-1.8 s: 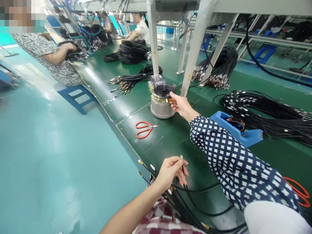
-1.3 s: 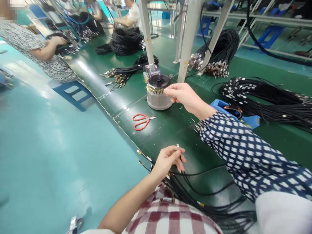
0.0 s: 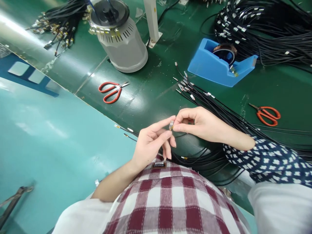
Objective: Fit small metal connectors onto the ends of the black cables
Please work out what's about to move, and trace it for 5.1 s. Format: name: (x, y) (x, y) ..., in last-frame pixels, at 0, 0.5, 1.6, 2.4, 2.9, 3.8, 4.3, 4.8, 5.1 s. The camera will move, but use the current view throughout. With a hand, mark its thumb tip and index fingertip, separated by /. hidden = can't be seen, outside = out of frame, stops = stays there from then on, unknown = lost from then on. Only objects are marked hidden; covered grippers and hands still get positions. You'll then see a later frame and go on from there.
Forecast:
black cable with metal connector: (172, 128) (171, 130) (167, 127) (167, 128) (168, 128) (168, 128) (171, 145) (168, 129) (168, 129)
left hand: (172, 131)/(175, 116) (172, 132)/(175, 118) (167, 130)/(170, 119) (168, 133)/(170, 119) (169, 134)/(171, 120) (168, 131)/(171, 122) (171, 129)/(165, 133) (171, 134)/(169, 119) (171, 134)/(170, 119)
right hand: (173, 127)/(176, 131) (171, 129)/(178, 133) (169, 126)/(169, 128) (169, 130)/(172, 132) (169, 130)/(173, 132) (168, 129)/(172, 132) (170, 128)/(172, 130) (169, 130)/(173, 132) (169, 130)/(174, 133)

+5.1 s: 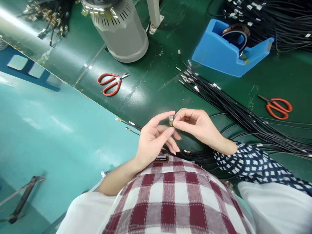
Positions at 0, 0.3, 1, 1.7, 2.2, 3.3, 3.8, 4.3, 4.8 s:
black cable with metal connector: (171, 122) (172, 122) (172, 123) (172, 123) (171, 128) (172, 124) (171, 126) (170, 125) (174, 128)
left hand: (174, 127)/(173, 112) (175, 128)/(173, 113) (175, 128)/(174, 113) (176, 128)/(175, 114) (169, 121)/(173, 113) (177, 127)/(173, 132) (176, 128)/(172, 133) (176, 128)/(167, 131) (173, 126)/(171, 124)
right hand: (173, 123)/(177, 126) (173, 123)/(176, 126) (173, 123)/(177, 126) (173, 122)/(177, 126) (172, 122)/(175, 126) (170, 125)/(171, 121) (172, 125)/(172, 125) (173, 117)/(174, 120) (171, 120)/(176, 124)

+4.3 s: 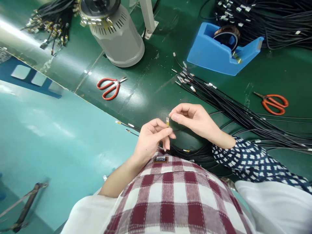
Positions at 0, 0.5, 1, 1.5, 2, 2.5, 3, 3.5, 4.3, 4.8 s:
black cable with metal connector: (168, 125) (169, 127) (168, 129) (169, 131) (170, 134) (172, 134) (170, 129) (171, 134) (164, 125) (160, 127)
small piece of yellow tape: (168, 124) (171, 124) (169, 125) (169, 125) (170, 129) (170, 127) (169, 125) (171, 126) (164, 119) (165, 118)
left hand: (173, 128)/(165, 130) (170, 125)/(169, 124) (168, 123)/(168, 128) (169, 124)/(168, 129) (172, 125)/(173, 131) (172, 129)/(172, 132) (180, 133)/(173, 129) (173, 124)/(175, 129) (160, 125)/(166, 114) (164, 116)/(168, 118)
right hand: (169, 117)/(171, 120) (168, 119)/(173, 123) (166, 120)/(174, 124) (166, 122)/(174, 123) (167, 125)/(173, 127) (167, 125)/(174, 129) (166, 120)/(172, 123) (168, 120)/(173, 123) (168, 130)/(173, 138) (166, 130)/(172, 139)

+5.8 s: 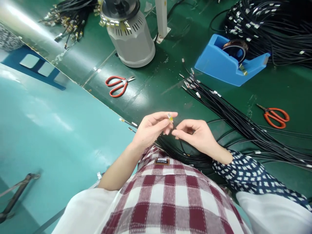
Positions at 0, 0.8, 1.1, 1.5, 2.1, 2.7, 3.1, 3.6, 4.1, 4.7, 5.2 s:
black cable with metal connector: (174, 126) (172, 127) (165, 130) (165, 130) hidden hidden hidden hidden hidden hidden hidden
black cable with metal connector: hidden hidden hidden hidden (196, 97) (195, 106) (200, 127) (176, 132) (177, 134) stops
small piece of yellow tape: (172, 120) (161, 129) (157, 132) hidden hidden hidden hidden hidden hidden hidden hidden
left hand: (172, 121)/(177, 116) (170, 121)/(169, 125) (155, 121)/(152, 126) (154, 123)/(150, 131) (168, 126)/(164, 133) (190, 115)/(189, 109) (197, 116)/(197, 120) (174, 119)/(176, 122) (172, 120)/(177, 124) stops
right hand: (171, 132)/(176, 136) (172, 130)/(175, 132) (203, 104)/(206, 104) (205, 102)/(207, 104) (199, 96)/(200, 95) (198, 110)/(198, 114) (202, 108)/(198, 111) (151, 47)/(153, 50) (125, 11)/(130, 20) (109, 12)/(118, 3) (120, 21)/(124, 3)

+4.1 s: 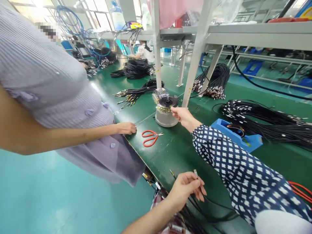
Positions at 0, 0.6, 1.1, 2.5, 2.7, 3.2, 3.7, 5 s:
black cable with metal connector: (206, 197) (205, 198) (205, 198) (218, 184) (220, 185) (219, 186) (219, 187) (215, 182)
small piece of yellow tape: hidden hidden (167, 108) (223, 185) (222, 186) (222, 186) (221, 186) (216, 180)
small piece of yellow tape: hidden hidden (173, 102) (216, 172) (216, 172) (216, 172) (215, 172) (212, 171)
left hand: (201, 179)/(202, 184) (201, 179)/(202, 185) (200, 180)/(201, 185) (216, 189)/(214, 175) (216, 190)/(216, 175) (216, 191)/(213, 174) (216, 192)/(214, 175) (214, 185)/(208, 188)
right hand: (171, 106)/(171, 108) (166, 107)/(171, 104) (167, 109)/(171, 102) (220, 188)/(219, 189) (219, 188)/(218, 188) (218, 187)/(218, 188) (215, 186)/(217, 188) (211, 180)/(211, 182)

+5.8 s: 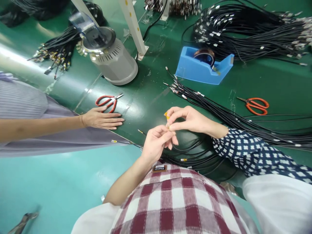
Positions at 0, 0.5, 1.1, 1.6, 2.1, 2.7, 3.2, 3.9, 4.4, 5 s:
black cable with metal connector: (169, 129) (165, 137) (159, 135) (156, 139) (156, 139) hidden hidden hidden hidden hidden
black cable with metal connector: hidden hidden hidden hidden (203, 114) (170, 136) (169, 127) stops
small piece of yellow tape: (168, 128) (159, 129) (152, 129) (149, 136) (149, 136) hidden hidden hidden hidden hidden
small piece of yellow tape: (166, 114) (191, 91) (201, 93) (208, 94) (204, 94) (199, 94) (177, 124) (172, 129) (171, 129) (169, 126)
left hand: (175, 130)/(172, 135) (162, 125)/(165, 125) (158, 127)/(157, 120) (196, 123)/(191, 112) (210, 115)/(203, 118) (171, 126)/(175, 126) (174, 128)/(171, 123) (173, 132)/(174, 121) (174, 132)/(174, 121) (169, 128)/(172, 122)
right hand: (169, 129)/(169, 127) (187, 106)/(187, 105) (197, 99)/(198, 104) (205, 110)/(205, 109) (207, 110)/(203, 109) (202, 111)/(199, 104) (178, 127)/(179, 116) (173, 130)/(173, 118) (173, 129)/(172, 119) (172, 128)/(173, 120)

